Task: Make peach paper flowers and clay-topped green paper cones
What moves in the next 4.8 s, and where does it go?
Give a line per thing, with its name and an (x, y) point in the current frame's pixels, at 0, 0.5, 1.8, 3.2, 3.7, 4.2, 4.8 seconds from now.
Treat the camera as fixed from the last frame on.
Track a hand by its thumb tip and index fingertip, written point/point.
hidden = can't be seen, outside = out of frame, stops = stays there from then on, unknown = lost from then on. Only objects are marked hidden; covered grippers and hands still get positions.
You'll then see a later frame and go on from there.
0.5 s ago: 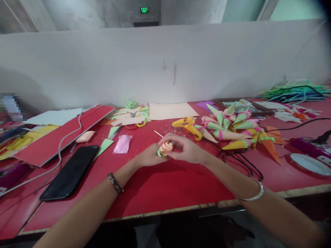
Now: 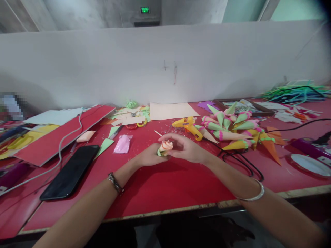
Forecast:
green paper cone with peach clay top: (164, 148) (165, 147) (163, 148) (162, 145) (160, 142) (161, 144) (160, 147)
left hand: (169, 158)/(169, 156) (171, 157)/(166, 158) (169, 153)/(162, 155) (169, 152)/(167, 143) (165, 147)/(161, 140) (166, 149)/(162, 142) (169, 152)/(165, 148)
right hand: (168, 154)/(161, 142) (168, 155)/(161, 137) (169, 145)/(167, 145) (169, 140)/(165, 139) (170, 141)/(168, 140) (170, 141)/(169, 141) (167, 151)/(162, 148)

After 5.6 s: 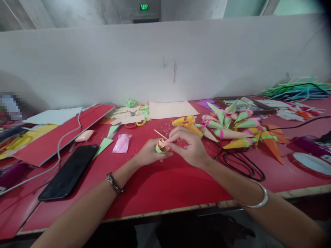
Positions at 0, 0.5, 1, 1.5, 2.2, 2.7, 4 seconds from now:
green paper cone with peach clay top: (161, 146) (162, 145) (159, 154) (155, 153) (145, 168) (125, 181) (125, 181)
plastic bag of pink clay: (122, 143) (122, 143) (122, 143) (122, 143) (123, 139) (126, 161) (121, 154)
left hand: (173, 153)/(166, 152) (173, 153)/(165, 155) (158, 148)/(162, 169) (156, 142)/(165, 161) (129, 143)/(118, 129) (133, 167)/(139, 146) (124, 157)/(125, 138)
right hand: (167, 144)/(169, 146) (170, 140)/(166, 135) (165, 148)/(159, 129) (161, 146)/(156, 135) (157, 156)/(157, 146) (137, 159)/(132, 154) (155, 146)/(148, 139)

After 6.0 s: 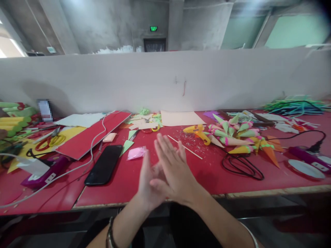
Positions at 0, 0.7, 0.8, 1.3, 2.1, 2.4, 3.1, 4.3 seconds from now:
green paper cone with peach clay top: hidden hidden hidden (172, 158) (163, 157) (163, 157) (166, 160) (158, 163)
plastic bag of pink clay: (137, 153) (137, 153) (137, 153) (137, 153) (137, 153) (137, 153) (137, 153) (150, 157)
right hand: (147, 187)/(152, 147) (150, 192)/(149, 155) (157, 176)/(153, 150) (178, 151)/(175, 149) (181, 149)/(177, 143) (179, 151)/(177, 145) (179, 151)/(174, 141) (169, 158)/(164, 155)

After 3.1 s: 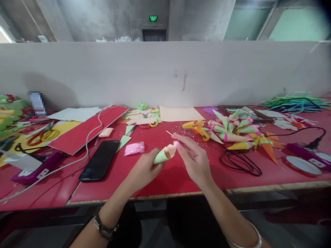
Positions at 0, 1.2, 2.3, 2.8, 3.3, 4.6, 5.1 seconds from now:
green paper cone with peach clay top: (164, 155) (156, 159) (156, 159) (162, 153) (158, 152) (164, 154) (165, 155)
plastic bag of pink clay: (134, 148) (147, 152) hidden (133, 147) stops
small pink clay ball: (176, 144) hidden (168, 146) (169, 144) (161, 133) (167, 136) (168, 138)
left hand: (163, 161)/(162, 163) (152, 158)/(151, 144) (148, 151)/(148, 141) (163, 157)/(160, 152) (157, 146)/(165, 155) (162, 147)/(170, 152) (162, 149)/(167, 143)
right hand: (178, 147)/(173, 136) (167, 153)/(162, 150) (177, 145)/(173, 145) (180, 143)/(177, 142) (178, 144)/(174, 148) (168, 154)/(164, 148) (168, 153)/(165, 153)

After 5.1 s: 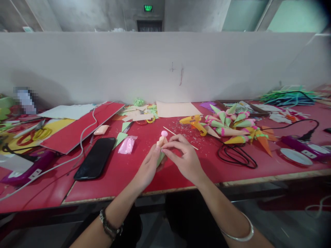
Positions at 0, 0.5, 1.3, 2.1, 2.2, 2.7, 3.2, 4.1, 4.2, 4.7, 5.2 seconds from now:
green paper cone with peach clay top: (161, 151) (160, 151) (150, 161) (150, 161) (150, 161) (150, 161) (150, 161) (151, 151) (152, 152) (157, 155) (160, 156)
plastic bag of pink clay: (128, 145) (128, 145) (131, 140) (157, 148) (157, 148) (159, 149) (149, 148) (133, 148) stops
small pink clay ball: (164, 134) (164, 134) (163, 143) (163, 143) (163, 143) (163, 143) (163, 143) (156, 134) (157, 134) (162, 137) (164, 137)
left hand: (159, 145)/(163, 139) (159, 145)/(164, 141) (133, 145)/(128, 138) (146, 149)/(156, 137) (147, 149)/(157, 137) (147, 148)/(155, 138) (143, 150)/(145, 139) (153, 146)/(156, 145) (154, 149)/(157, 145) (160, 156)/(162, 146) (167, 160)/(164, 140)
right hand: (165, 149)/(161, 149) (164, 150)/(161, 147) (171, 146)/(166, 147) (166, 150)/(162, 146) (165, 151)/(161, 146) (169, 146)/(167, 148) (172, 141)/(167, 142) (172, 141)/(167, 138) (172, 141)/(167, 140) (171, 142)/(168, 139) (172, 142)/(170, 144)

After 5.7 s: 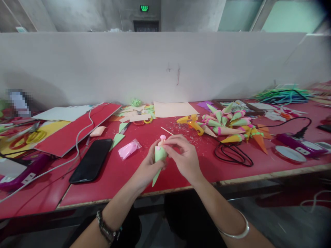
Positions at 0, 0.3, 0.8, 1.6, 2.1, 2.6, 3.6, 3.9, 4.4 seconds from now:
green paper cone with peach clay top: (159, 158) (159, 159) (158, 153) (156, 150) (152, 156) stops
plastic bag of pink clay: (129, 149) (129, 149) (129, 149) (129, 149) (134, 146) (150, 148) (156, 156) (156, 155) (137, 145)
small pink clay ball: (163, 138) (163, 137) (161, 134) (161, 139) (163, 146) hidden hidden hidden hidden
left hand: (166, 163)/(162, 139) (167, 162)/(161, 139) (165, 159)/(158, 136) (154, 160)/(154, 141) (140, 148)/(132, 140) (153, 154)/(153, 138) (160, 159)/(162, 142) (162, 161)/(164, 144) (137, 150)/(137, 138)
right hand: (166, 145)/(163, 144) (162, 148)/(159, 146) (163, 148)/(163, 146) (166, 143)/(166, 137) (168, 142)/(167, 138) (161, 150)/(157, 145) (160, 154)/(157, 152) (161, 152)/(159, 155) (170, 140)/(164, 140)

